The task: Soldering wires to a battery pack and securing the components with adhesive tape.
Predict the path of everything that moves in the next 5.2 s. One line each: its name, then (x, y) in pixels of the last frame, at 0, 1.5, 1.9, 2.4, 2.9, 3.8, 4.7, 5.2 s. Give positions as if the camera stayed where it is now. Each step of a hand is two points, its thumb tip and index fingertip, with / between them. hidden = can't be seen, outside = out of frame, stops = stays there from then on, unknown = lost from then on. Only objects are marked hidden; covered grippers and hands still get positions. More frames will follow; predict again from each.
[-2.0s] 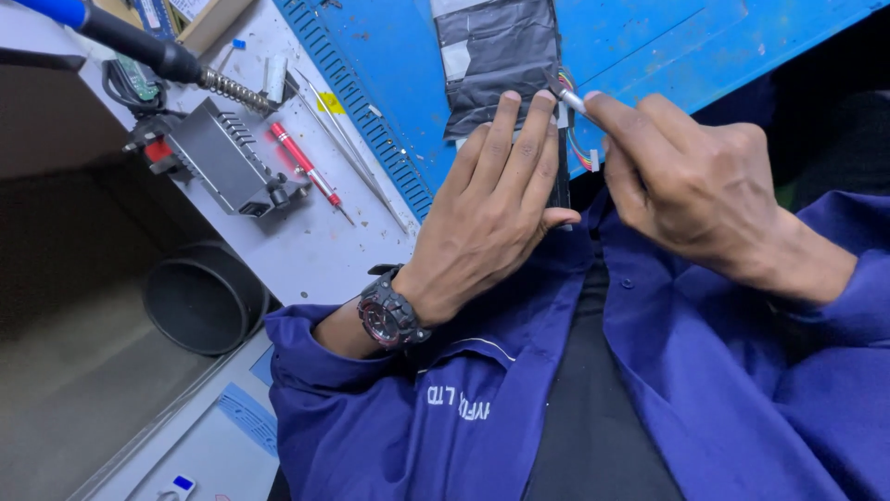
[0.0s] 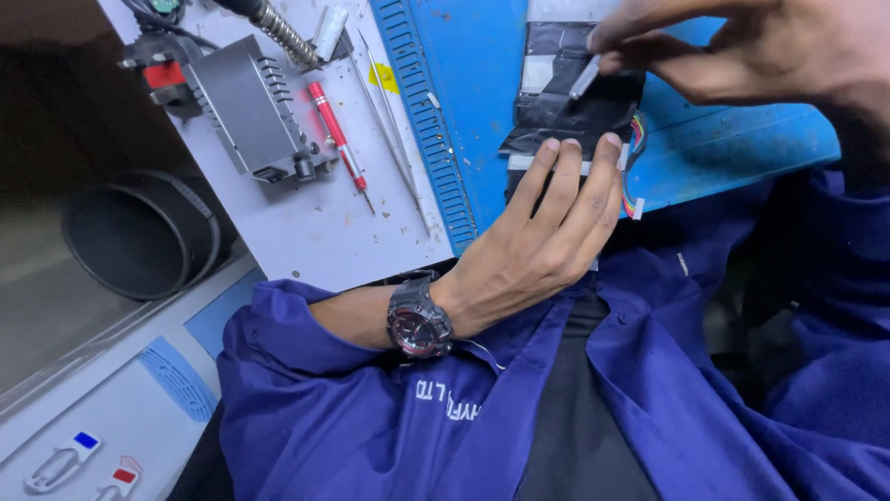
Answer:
flat black battery pack: (576, 90) (584, 90) (588, 88) (583, 92) (656, 95) (690, 134) (672, 143) (660, 141)
silver craft knife: (591, 70) (623, 76) (780, 244) (784, 222) (787, 286) (721, 300) (716, 317) (723, 321)
left hand: (602, 200)/(615, 158) (594, 209)/(615, 149) (590, 237)/(614, 168) (573, 250)/(614, 186) (645, 339)/(614, 211) (573, 204)/(540, 182) (567, 202)/(535, 166) (550, 210)/(535, 208)
right hand: (609, 61)/(605, 47) (632, 20)/(653, 23) (663, 92)/(671, 65) (645, 103)/(613, 116) (615, 173)/(625, 127) (600, 208)/(610, 181) (596, 212)/(614, 180) (595, 210)/(617, 178)

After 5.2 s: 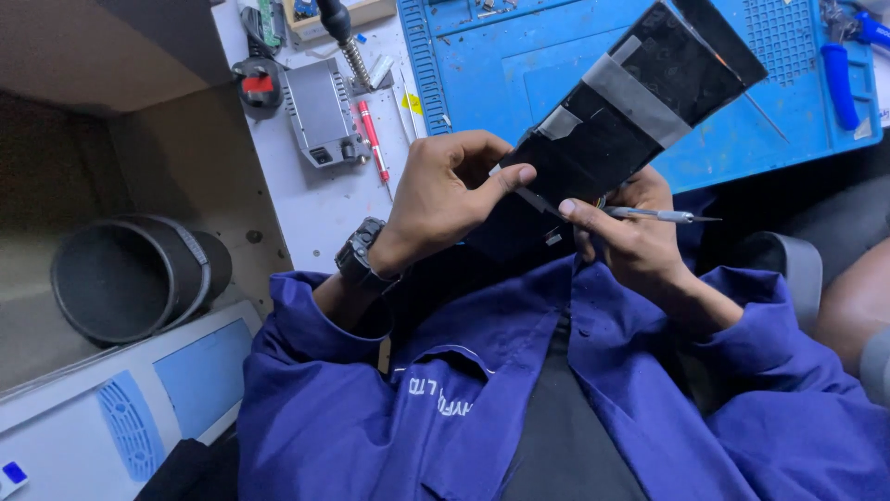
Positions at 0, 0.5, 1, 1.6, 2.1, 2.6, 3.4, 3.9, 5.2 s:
flat black battery pack: (601, 136) (589, 134) (572, 121) (558, 111) (553, 110) (543, 94) (583, 114) (645, 125) (624, 127)
silver craft knife: (647, 214) (661, 194) (684, 181) (692, 126) (696, 136) stops
roll of masking tape: hidden hidden hidden hidden hidden (799, 16) (648, 182) (692, 202) (685, 210)
left hand: (532, 169)/(522, 170) (524, 162)/(530, 168) (515, 151)/(523, 158) (505, 143)/(505, 155) (502, 144)/(502, 152) (492, 133)/(494, 144) (515, 146)/(518, 161) (572, 138)/(577, 158) (560, 137)/(567, 153)
right hand: (564, 204)/(578, 180) (565, 195)/(579, 173) (582, 175)/(584, 137) (647, 128)/(667, 116) unknown

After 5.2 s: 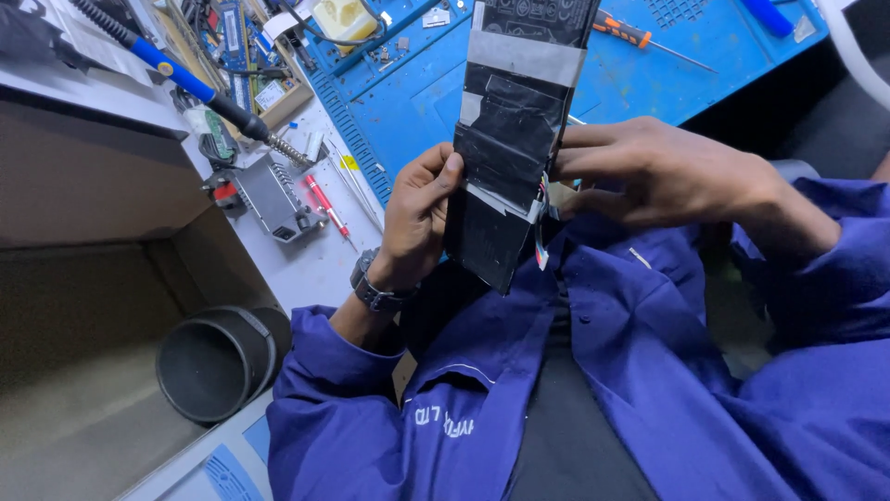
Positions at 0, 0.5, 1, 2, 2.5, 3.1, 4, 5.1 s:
flat black battery pack: (512, 128) (504, 127) (488, 117) (481, 110) (493, 103) (485, 164) (455, 172) (445, 186)
roll of masking tape: (562, 195) (557, 198) (543, 201) (533, 197) (623, 145) (580, 228) (533, 221) (517, 241)
left hand: (457, 157)/(471, 168) (453, 153)/(468, 167) (442, 147)/(456, 158) (438, 136)/(457, 148) (409, 177)/(408, 155) (456, 193)/(458, 178) (437, 220)/(448, 222) (437, 218)/(444, 228)
right hand: (565, 212)/(534, 188) (563, 163)/(535, 192) (627, 160)/(563, 174) (520, 231)/(526, 210) (608, 195)/(634, 169) (589, 252)/(564, 206) (520, 238)/(513, 201) (498, 236)/(518, 214)

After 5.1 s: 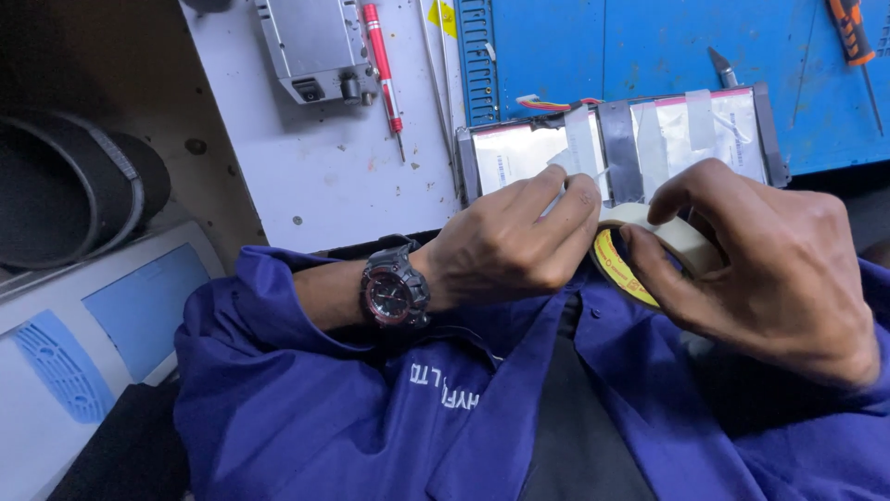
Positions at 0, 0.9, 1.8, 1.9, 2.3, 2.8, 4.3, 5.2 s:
flat black battery pack: (622, 150) (616, 147) (621, 148) (621, 147) (627, 145) (629, 136) (659, 102) (686, 80)
roll of masking tape: (654, 253) (675, 251) (696, 247) (695, 248) (708, 223) (723, 216) (762, 131) (692, 199)
left hand: (592, 191)/(577, 200) (587, 168)/(574, 193) (594, 200)/(567, 218) (600, 197)/(578, 211) (615, 199)/(606, 217) (620, 204)/(619, 201) (576, 151)/(605, 150) (602, 107)/(632, 56)
right hand: (625, 233)/(674, 222) (672, 242)/(671, 218) (691, 208)/(673, 187) (692, 204)/(673, 183) (709, 171)/(693, 153) (723, 167)/(707, 141) (758, 67)/(752, 42) (697, 166)/(707, 147)

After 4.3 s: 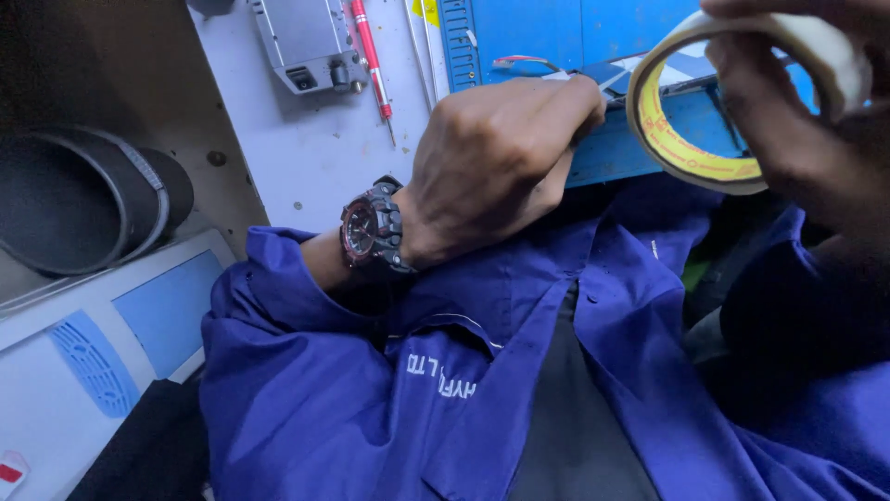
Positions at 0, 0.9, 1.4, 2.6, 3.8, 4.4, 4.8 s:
flat black battery pack: (626, 77) (651, 55) (654, 41) (653, 33) (668, 46) (664, 52) (677, 61)
roll of masking tape: (737, 103) (660, 166) (595, 149) (643, 118) (704, 198) (704, 184) (706, 188)
left hand: (553, 130)/(578, 126) (577, 88)/(596, 34) (565, 74)/(583, 55) (602, 9)/(571, 43) (613, 10)/(581, 48) (615, 51)/(593, 45) (627, 34)/(582, 46)
right hand: (728, 41)/(719, 17) (663, 133)/(669, 113) (577, 167)/(586, 138) (637, 174)/(663, 150) (673, 169)/(668, 125) (689, 179)/(661, 145) (691, 179)/(657, 143)

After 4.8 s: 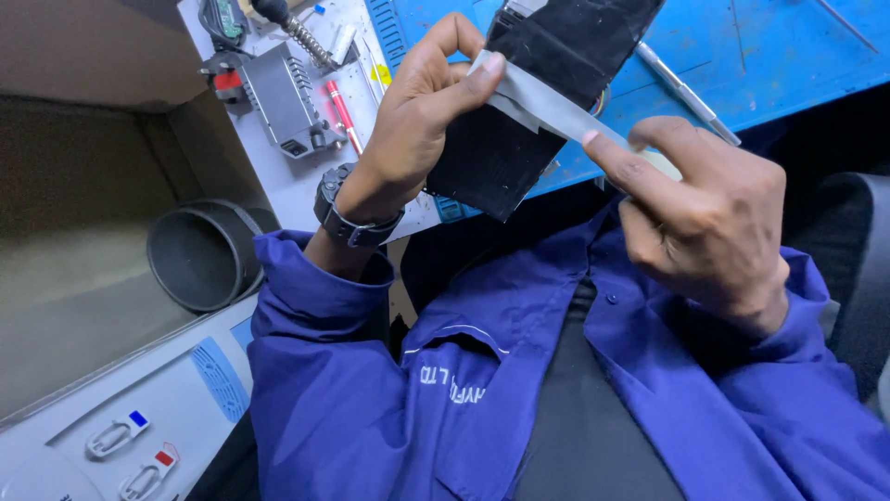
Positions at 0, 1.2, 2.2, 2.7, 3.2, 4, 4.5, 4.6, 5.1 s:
flat black battery pack: (559, 67) (567, 78) (563, 83) (567, 78) (515, 47) (497, 36) (489, 28) stops
roll of masking tape: (651, 173) (634, 193) (627, 200) (625, 209) (566, 168) (499, 150) (499, 148) (497, 151) (498, 160)
left hand: (499, 58)/(476, 73) (556, 168)/(534, 102) (551, 158)/(555, 139) (551, 151)/(547, 143) (501, 108)/(500, 82) (463, 87)/(488, 68) (462, 81)/(469, 78) (464, 80)/(468, 79) (463, 85)/(468, 89)
right hand: (639, 166)/(589, 139) (595, 171)/(583, 155) (594, 185)/(588, 159) (600, 191)/(601, 168) (533, 143)/(552, 127) (501, 134)/(508, 104) (485, 67)/(490, 68) (483, 72)/(487, 72) (495, 70)/(501, 75)

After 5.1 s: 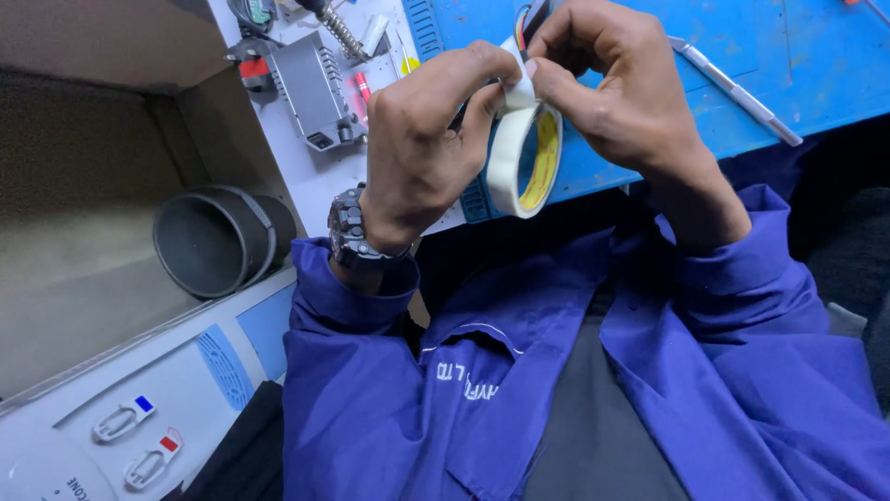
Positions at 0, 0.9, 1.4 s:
roll of masking tape: (526, 159) (560, 116) (554, 112)
left hand: (498, 79)/(505, 83) (515, 91)/(515, 64) (515, 92)/(514, 29)
right hand: (528, 65)/(534, 71) (550, 80)/(546, 75) (564, 81)/(554, 55)

